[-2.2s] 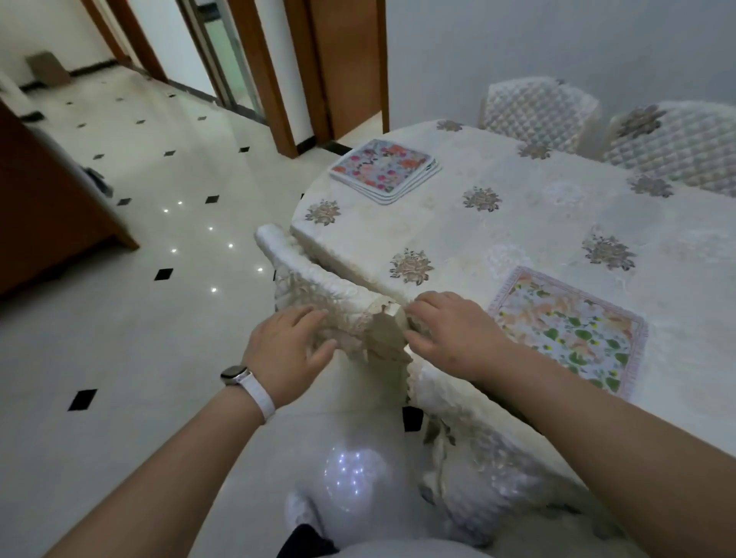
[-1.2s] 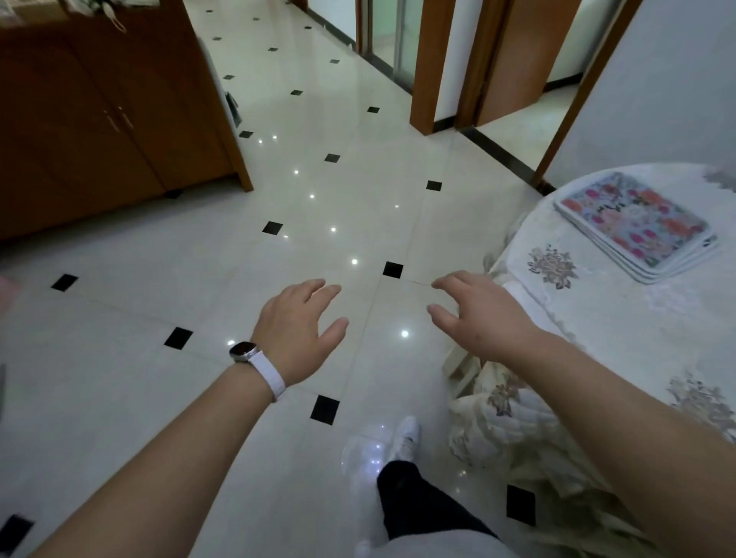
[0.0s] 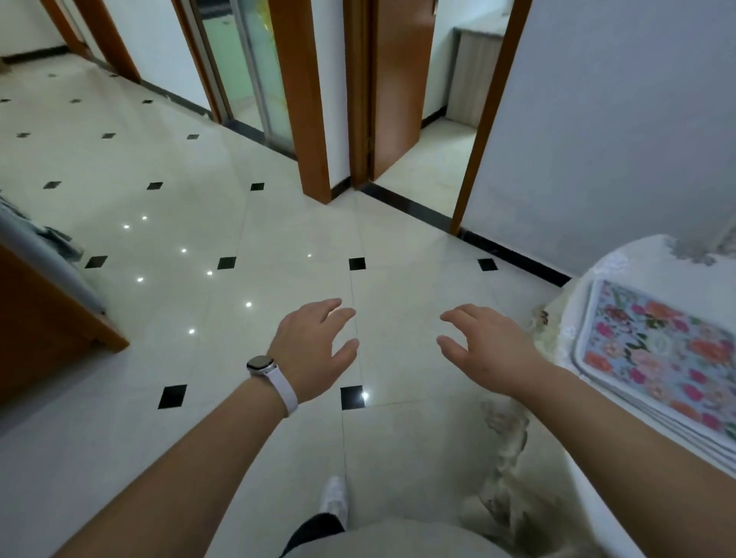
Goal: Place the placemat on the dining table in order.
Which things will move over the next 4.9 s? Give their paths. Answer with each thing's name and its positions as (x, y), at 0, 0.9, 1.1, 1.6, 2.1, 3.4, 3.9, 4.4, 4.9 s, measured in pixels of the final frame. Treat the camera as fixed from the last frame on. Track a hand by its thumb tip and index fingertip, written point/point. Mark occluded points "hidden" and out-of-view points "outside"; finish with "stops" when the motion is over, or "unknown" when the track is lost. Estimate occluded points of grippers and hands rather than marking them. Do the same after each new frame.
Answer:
blue placemat with pink and orange roses: (665, 357) (665, 357) (665, 357) (665, 357) (665, 357) (651, 346) (656, 336) (676, 323) (708, 305)
left hand: (353, 342)/(347, 319) (461, 240)/(466, 233) (510, 224)/(517, 217) (597, 226)/(606, 227) (643, 249)/(663, 260) (673, 298)/(678, 300) (676, 294)/(681, 296) (697, 285)/(709, 284) (717, 260)/(726, 262)
right hand: (441, 335)/(443, 313) (513, 275)/(524, 270) (555, 256)/(565, 256) (635, 264)/(652, 272) (660, 297)/(685, 318) (668, 376)/(681, 416) (669, 353)/(663, 370) (668, 330)/(671, 344) (711, 315)/(725, 327)

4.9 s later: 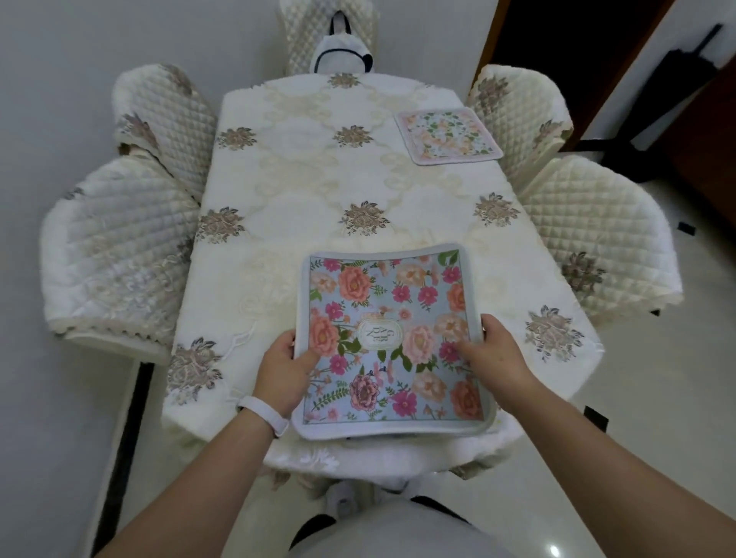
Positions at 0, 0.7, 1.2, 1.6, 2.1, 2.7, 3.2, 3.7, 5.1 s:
blue placemat with pink and orange roses: (389, 339) (175, 431) outside outside outside (71, 175) (160, 139) (169, 132) (254, 109)
left hand: (318, 347)/(318, 338) (64, 543)/(54, 527) outside outside outside outside (100, 119)/(108, 108) (132, 110)/(140, 105) (232, 86)/(236, 84)
right hand: (455, 337)/(458, 324) (248, 377)/(245, 352) (21, 449)/(27, 420) outside outside (121, 165)/(132, 156) (189, 161)/(201, 155) (173, 145)/(186, 140) (251, 130)/(254, 134)

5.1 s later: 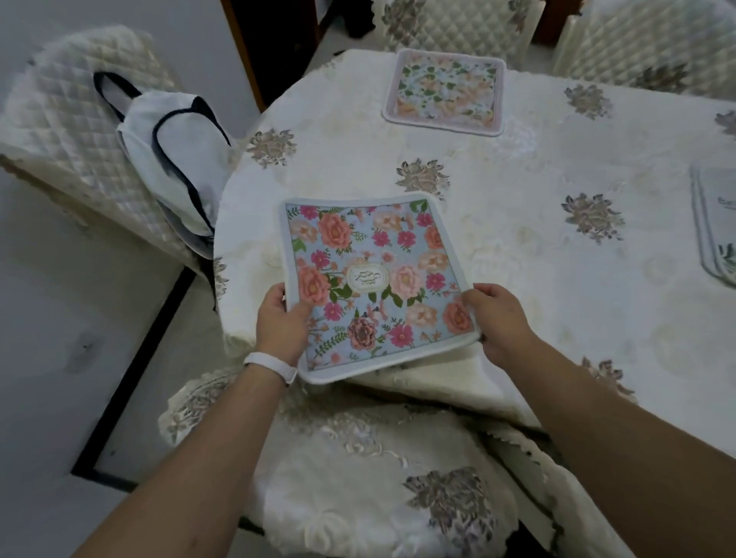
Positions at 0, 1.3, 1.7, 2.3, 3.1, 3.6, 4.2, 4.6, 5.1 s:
blue placemat with pink and orange roses: (373, 281) (403, 291) (402, 300) (402, 303) (401, 311) (402, 304) (403, 303) (399, 299) (399, 299)
left hand: (308, 299)/(307, 289) (312, 313)/(309, 300) (313, 336)/(309, 324) (379, 317)/(375, 282) (402, 253)/(394, 220) (368, 302)/(350, 267) (384, 348)/(384, 309) (333, 346)/(323, 305) (402, 337)/(398, 314)
right hand: (460, 293)/(463, 292) (453, 315)/(466, 305) (456, 318)/(472, 311) (402, 322)/(421, 286) (403, 260)/(429, 226) (429, 312)/(465, 285) (404, 356)/(413, 315) (450, 360)/(474, 322) (505, 347)/(511, 319)

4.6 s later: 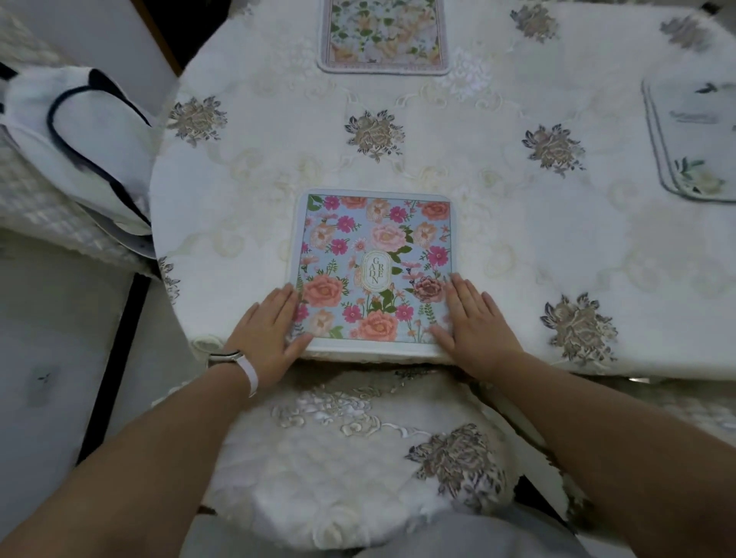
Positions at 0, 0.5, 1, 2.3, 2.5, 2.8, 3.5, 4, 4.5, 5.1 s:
white floral "Beautiful" placemat: (701, 138) (701, 138) (701, 138) (701, 138) (701, 138) (701, 138) (701, 138) (701, 138) (701, 138) (708, 155)
left hand: (310, 330)/(292, 289) (381, 310)/(373, 285) (590, 314)/(545, 273) outside outside outside outside outside outside outside
right hand: (434, 321)/(452, 279) (488, 299)/(489, 269) (681, 296)/(664, 258) outside outside outside outside outside outside outside/(734, 86)

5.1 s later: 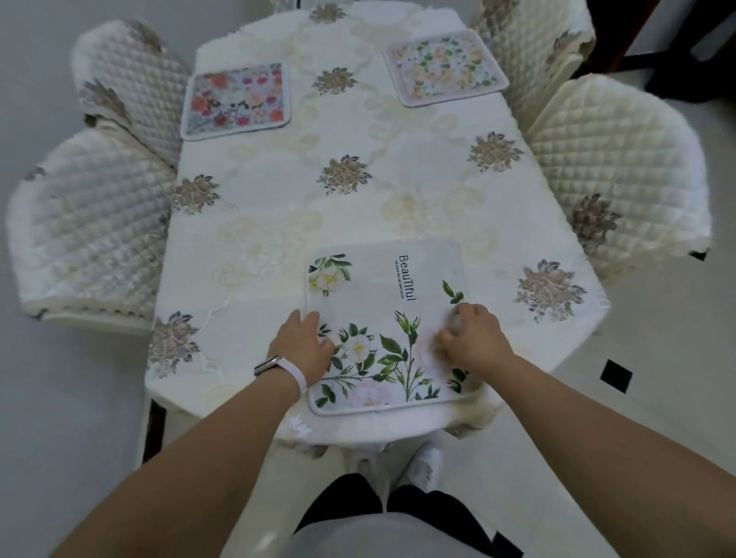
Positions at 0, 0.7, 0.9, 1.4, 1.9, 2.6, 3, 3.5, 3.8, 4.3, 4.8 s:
white floral "Beautiful" placemat: (388, 322) (390, 324) (390, 325) (418, 294) (613, 328) outside outside outside outside outside outside
left hand: (326, 337)/(315, 314) (324, 321)/(305, 293) (327, 314)/(308, 284) (344, 263)/(335, 224) (530, 279)/(521, 230) outside outside outside outside outside outside
right hand: (447, 330)/(459, 314) (459, 315)/(467, 300) (457, 313)/(463, 300) (508, 293)/(513, 280) outside outside outside outside outside outside outside

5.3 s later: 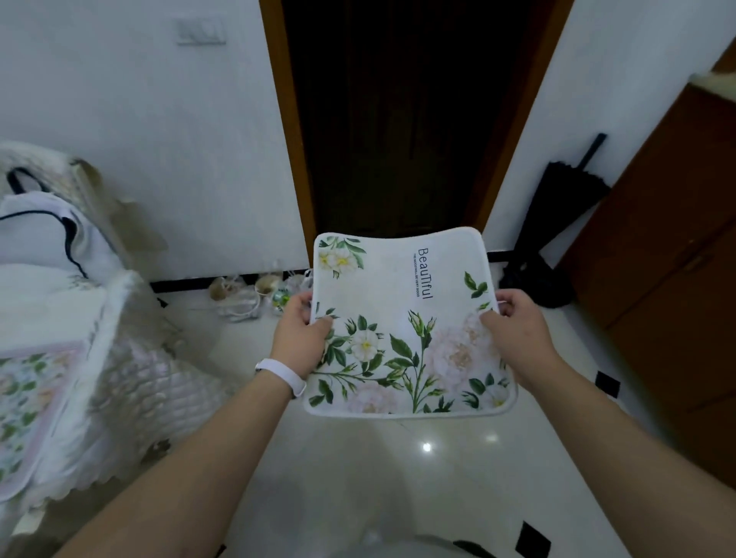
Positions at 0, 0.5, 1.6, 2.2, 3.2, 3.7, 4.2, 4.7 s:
white floral "Beautiful" placemat: (406, 324) (333, 247) (100, 190) outside outside outside outside outside
left hand: (327, 316)/(319, 296) (272, 254)/(261, 242) (38, 208)/(23, 202) outside outside outside outside outside
right hand: (483, 311)/(486, 299) (382, 227)/(383, 219) (139, 164)/(138, 160) (12, 206)/(6, 206) outside outside outside outside

